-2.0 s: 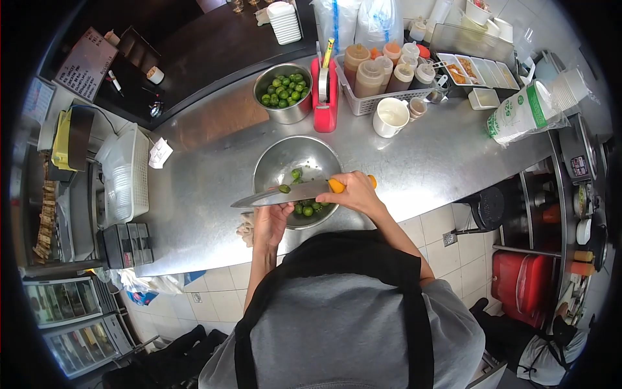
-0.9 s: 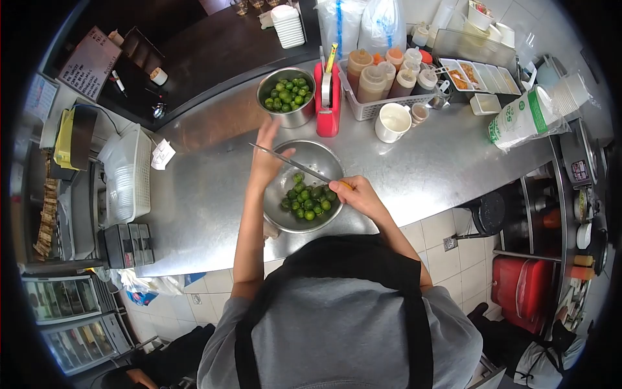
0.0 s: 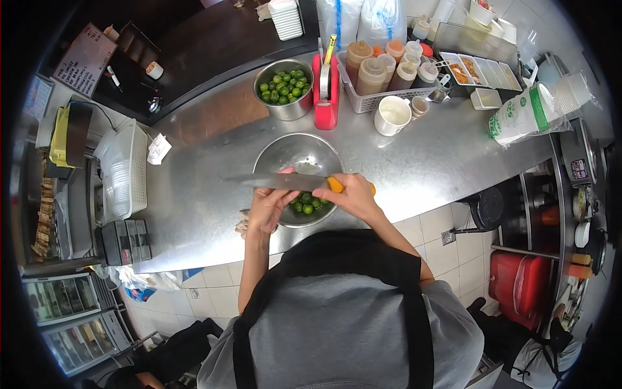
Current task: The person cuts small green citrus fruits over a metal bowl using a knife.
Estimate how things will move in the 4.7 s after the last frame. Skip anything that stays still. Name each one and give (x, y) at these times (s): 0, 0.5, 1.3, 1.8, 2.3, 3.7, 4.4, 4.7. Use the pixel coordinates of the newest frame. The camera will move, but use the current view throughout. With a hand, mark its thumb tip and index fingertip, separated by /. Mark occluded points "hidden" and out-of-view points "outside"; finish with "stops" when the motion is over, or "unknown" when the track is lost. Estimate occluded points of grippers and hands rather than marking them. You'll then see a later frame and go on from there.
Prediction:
large knife with orange handle: (301, 182) (293, 197) (294, 167) (291, 201) (292, 202) (296, 170) (295, 189) (294, 195)
right hand: (315, 193)/(334, 190) (304, 209)/(330, 194) (314, 183)/(324, 207) (304, 213)/(328, 196) (304, 213)/(329, 194) (322, 184)/(335, 201) (308, 202)/(331, 194) (307, 208)/(329, 191)

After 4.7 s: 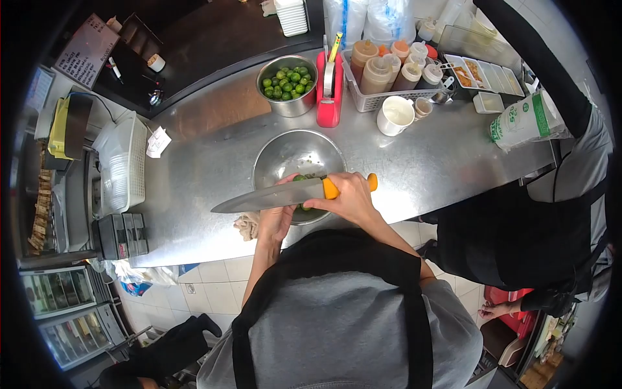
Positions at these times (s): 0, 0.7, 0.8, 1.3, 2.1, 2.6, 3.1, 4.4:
large knife with orange handle: (295, 193) (290, 176) (293, 165) (297, 186) (300, 190) (303, 173) (303, 160) (303, 189)
small green citrus fruit: (298, 180) (295, 183) (297, 181) (297, 178) (298, 180) (287, 92) hidden hidden
left hand: (289, 187)/(294, 176) (293, 189)/(290, 179) (295, 188)/(291, 178) (290, 188)/(290, 181) (288, 186)/(290, 177) (278, 117)/(270, 101) (287, 192)/(286, 181) (286, 180)/(288, 172)
right hand: (309, 206)/(331, 189) (307, 190)/(323, 203) (311, 183)/(322, 207) (307, 197)/(329, 194) (312, 203)/(337, 186) (318, 186)/(338, 190) (326, 175)/(339, 195) (306, 213)/(324, 206)

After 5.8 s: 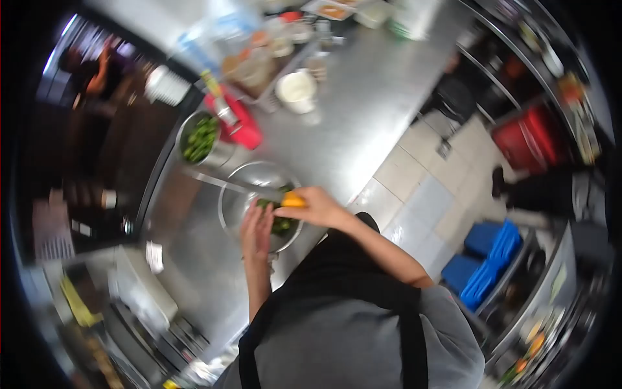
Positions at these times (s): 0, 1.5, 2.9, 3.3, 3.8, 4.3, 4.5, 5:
large knife with orange handle: (258, 192) (244, 200) (257, 215) (256, 212) (249, 187) (243, 200) (245, 197) (248, 205)
small green citrus fruit: (263, 203) (250, 215) (245, 217) (249, 211) hidden hidden hidden hidden
left hand: (257, 210)/(256, 200) (246, 223)/(246, 210) (239, 229)/(240, 218) (241, 222)/(243, 211) (231, 188)/(221, 177) (262, 231)/(256, 226) (260, 233)/(254, 226) (250, 225)/(243, 215)
right hand: (278, 213)/(289, 205) (263, 204)/(281, 193) (271, 222)/(278, 193) (271, 212)/(279, 188) (268, 193)/(287, 194) (263, 202)/(286, 202) (267, 198)/(286, 201) (267, 208)/(286, 198)

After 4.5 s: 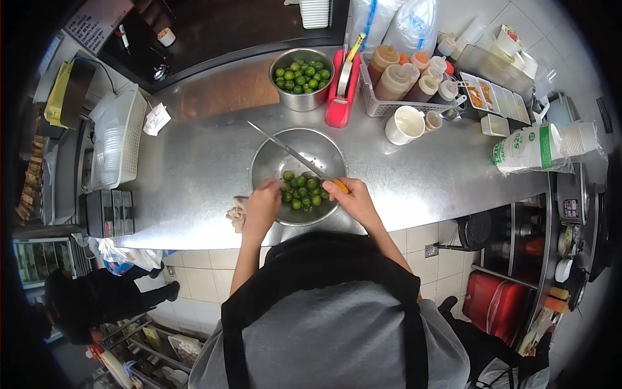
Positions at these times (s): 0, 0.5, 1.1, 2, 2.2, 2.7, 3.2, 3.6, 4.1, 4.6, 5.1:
large knife with orange handle: (306, 163) (302, 173) (293, 193) (302, 164) (293, 178) (288, 202) (297, 198) (307, 181) (316, 165) (318, 157) (300, 176)
small green citrus fruit: hidden (289, 181) (292, 182) (298, 182) (295, 186) (295, 185) (295, 185) (290, 146) hidden hidden hidden
left hand: (280, 198)/(281, 188) (288, 189)/(290, 175) (287, 187)/(291, 179) (295, 189)/(292, 179) (290, 190)/(289, 179) (288, 188)/(292, 179) (283, 190)/(287, 179) (283, 148)/(285, 142) (286, 172)/(287, 161) (285, 175)/(291, 167) (286, 186)/(289, 174)
right hand: (326, 185)/(333, 199) (318, 191)/(336, 197) (305, 209)/(330, 196) (316, 188)/(318, 213) (309, 195)/(326, 201) (302, 216)/(325, 199) (311, 209)/(331, 192) (319, 199)/(336, 198) (333, 187)/(340, 197) (332, 182)/(338, 193) (313, 195)/(333, 199)

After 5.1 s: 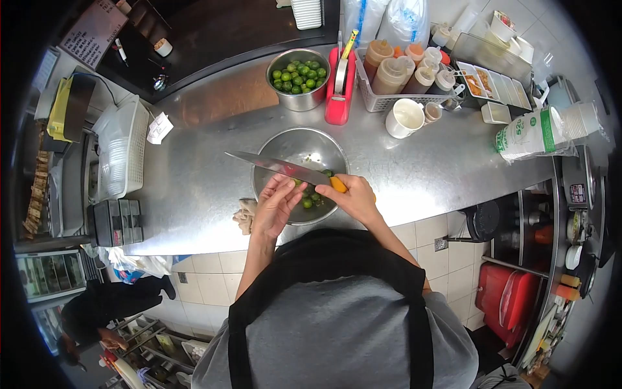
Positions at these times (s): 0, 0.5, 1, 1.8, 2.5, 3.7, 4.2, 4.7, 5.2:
large knife with orange handle: (301, 174) (295, 192) (291, 178) (295, 195) (310, 185) (310, 165) (305, 165) (294, 200) (295, 201)
right hand: (315, 192)/(336, 195) (309, 207)/(333, 192) (307, 195)/(323, 202) (309, 208)/(335, 197) (321, 200)/(343, 186) (329, 182)/(338, 194) (324, 184)/(338, 195) (307, 215)/(335, 198) (310, 213)/(334, 193)

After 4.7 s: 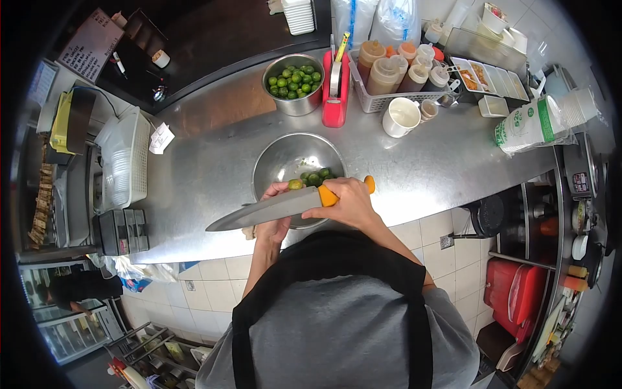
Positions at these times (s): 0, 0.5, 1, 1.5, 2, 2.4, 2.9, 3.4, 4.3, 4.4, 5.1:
large knife with orange handle: (293, 203) (294, 204) (308, 192) (315, 158) (306, 158) (307, 170) (296, 191) (289, 176) (294, 188) (294, 188) (290, 179)
left hand: (284, 191)/(287, 185) (287, 192)/(288, 188) (286, 184)/(288, 177) (298, 155)/(298, 136) (301, 188)/(301, 177) (284, 178)/(289, 167) (289, 184)/(294, 175) (295, 188)/(291, 178) (293, 189)/(289, 173) (292, 188)/(290, 173) (296, 189)/(287, 178)
right hand: (306, 217)/(333, 199) (309, 215)/(332, 194) (322, 204)/(345, 192) (336, 180)/(342, 193) (329, 179)/(338, 197) (321, 187)/(341, 194) (308, 207)/(333, 193) (307, 193)/(324, 205) (306, 204)/(330, 194) (304, 206)/(332, 195) (305, 197)/(324, 200)

